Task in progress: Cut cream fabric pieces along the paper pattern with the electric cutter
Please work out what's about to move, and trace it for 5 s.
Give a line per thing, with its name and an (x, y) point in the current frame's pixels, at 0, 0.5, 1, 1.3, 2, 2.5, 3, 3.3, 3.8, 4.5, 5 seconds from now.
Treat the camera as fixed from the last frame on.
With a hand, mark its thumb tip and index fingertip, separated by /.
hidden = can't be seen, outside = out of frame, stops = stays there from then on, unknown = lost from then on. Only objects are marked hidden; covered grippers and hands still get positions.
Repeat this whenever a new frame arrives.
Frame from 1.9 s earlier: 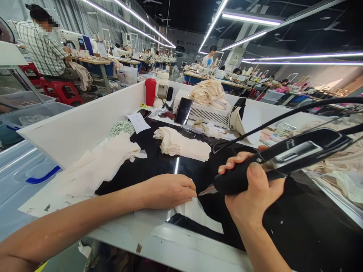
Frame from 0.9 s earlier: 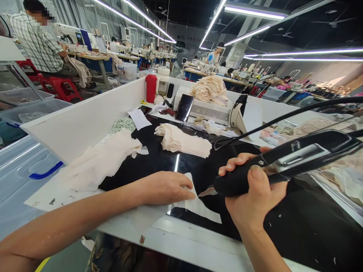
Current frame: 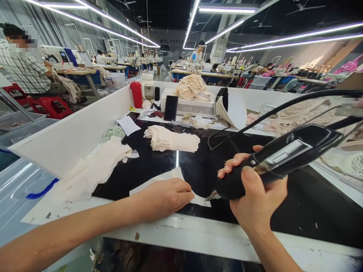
black electric cutter: (275, 161) (274, 160) (266, 155) (261, 153) (242, 146) (264, 147) (295, 145) stops
cream fabric piece: (167, 184) (165, 179) (166, 181) (167, 181) (165, 181) (172, 185) (168, 191) (178, 181) (178, 134) (177, 141) (175, 142)
left hand: (189, 201)/(190, 201) (183, 205)/(185, 198) (186, 209)/(188, 200) (190, 210)/(192, 202) (190, 210)/(193, 201) (185, 188)/(189, 188) (186, 175)/(184, 178) (187, 145)/(193, 140) (167, 117)/(167, 113) (158, 130)/(154, 129) (119, 151)/(115, 147)
right hand: (238, 162)/(255, 150) (230, 165)/(246, 155) (226, 156)/(236, 154) (224, 155)/(233, 153) (215, 150)/(225, 148) (229, 148)/(237, 145) (212, 188)/(208, 184) (177, 175)/(176, 177) (194, 129)/(195, 134) (193, 137)/(197, 133) (186, 149)/(187, 147)

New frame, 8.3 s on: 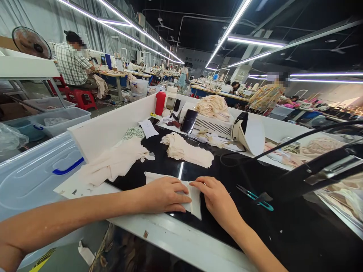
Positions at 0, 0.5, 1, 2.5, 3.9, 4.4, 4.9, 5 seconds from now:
black electric cutter: (318, 175) (318, 175) (304, 170) (303, 190) (291, 188) (263, 181) stops
left hand: (186, 213)/(189, 202) (187, 213)/(191, 200) (184, 212)/(191, 197) (197, 215)/(194, 217) (194, 213)/(197, 215) (195, 216)/(196, 216) stops
right hand: (208, 187)/(190, 183) (244, 199)/(242, 197) (274, 171)/(291, 160) (246, 184)/(256, 172) (246, 186)/(260, 176) stops

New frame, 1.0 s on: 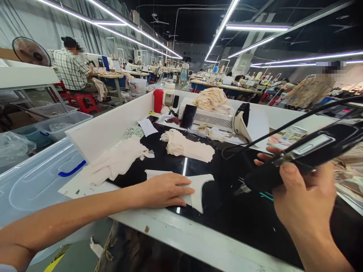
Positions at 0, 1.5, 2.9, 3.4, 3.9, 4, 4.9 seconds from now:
black electric cutter: (301, 157) (290, 176) (278, 175) (251, 170) (249, 170) (249, 170) (263, 169)
left hand: (186, 207)/(193, 192) (200, 210)/(196, 212) (196, 208)/(200, 210) (197, 211)/(199, 211) stops
right hand: (274, 161)/(293, 149) (243, 176)/(255, 164) (243, 178)/(258, 167) (242, 177)/(260, 166) (243, 177)/(261, 167) (243, 177)/(260, 166) (243, 174)/(259, 165)

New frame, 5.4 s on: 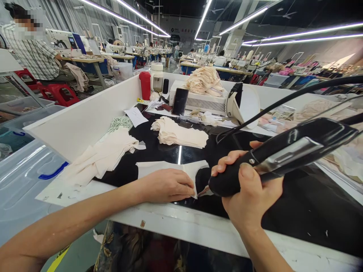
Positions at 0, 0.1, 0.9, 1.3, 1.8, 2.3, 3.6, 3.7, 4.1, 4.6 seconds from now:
black electric cutter: (278, 157) (281, 157) (279, 162) (310, 150) (281, 145) (283, 144) (287, 149) (286, 147) (281, 144) (288, 147)
cream fabric piece: (175, 171) (175, 171) (176, 170) (171, 180) (164, 178) (162, 178) (163, 177) (162, 177) (163, 178) (171, 181)
left hand: (192, 197)/(192, 198) (192, 196)/(192, 198) (191, 196)/(194, 195) (187, 214)/(187, 213) (203, 193)/(205, 187) (200, 191)/(204, 185) (199, 191)/(205, 184) (199, 190)/(205, 184) (201, 191)/(205, 184) (199, 187)/(199, 187)
right hand: (236, 157)/(253, 146) (240, 158)/(254, 147) (236, 163)/(252, 151) (269, 146)/(282, 142) (252, 144)/(258, 146) (252, 145)/(259, 145) (254, 147)/(262, 146) (254, 146)/(260, 148) (252, 142)/(261, 141) (257, 145)/(272, 140)

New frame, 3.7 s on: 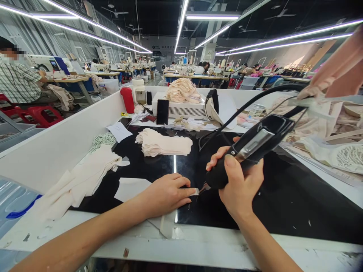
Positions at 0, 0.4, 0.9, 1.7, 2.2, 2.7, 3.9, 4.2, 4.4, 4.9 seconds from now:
black electric cutter: (251, 149) (246, 146) (252, 148) (260, 148) (262, 150) (260, 149) (251, 148) (258, 151) (253, 154) (261, 154)
cream fabric piece: (151, 193) (152, 193) (161, 195) (165, 198) stops
left hand: (190, 201)/(195, 193) (191, 200)/(196, 192) (189, 197)/(189, 197) (192, 196)/(190, 200) (188, 196)/(189, 202) stops
right hand: (224, 151)/(232, 151) (222, 147)/(232, 144) (226, 150)/(241, 142) (230, 151)/(247, 141) (233, 153)/(251, 143) (232, 149)/(247, 142) (225, 150)/(240, 144) (230, 152)/(243, 144) (226, 156)/(238, 146) (231, 156)/(245, 146)

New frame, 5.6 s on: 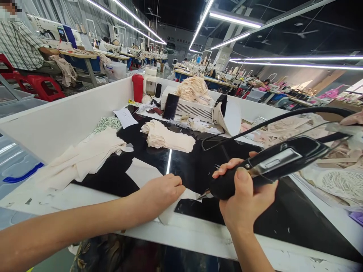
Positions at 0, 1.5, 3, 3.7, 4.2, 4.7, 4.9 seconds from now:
black electric cutter: (267, 166) (273, 171) (267, 172) (258, 166) (248, 160) (237, 155) (236, 155)
left hand: (167, 192)/(177, 197) (180, 226)/(181, 201) (175, 228)/(179, 202) (177, 237)/(184, 205) (179, 238)/(185, 206) (178, 240)/(185, 205) (179, 236)/(185, 207)
right hand: (235, 163)/(252, 157) (241, 166)/(254, 160) (228, 170)/(238, 175) (226, 163)/(237, 157) (220, 158)/(232, 152) (212, 153)/(220, 151) (211, 154)/(218, 155)

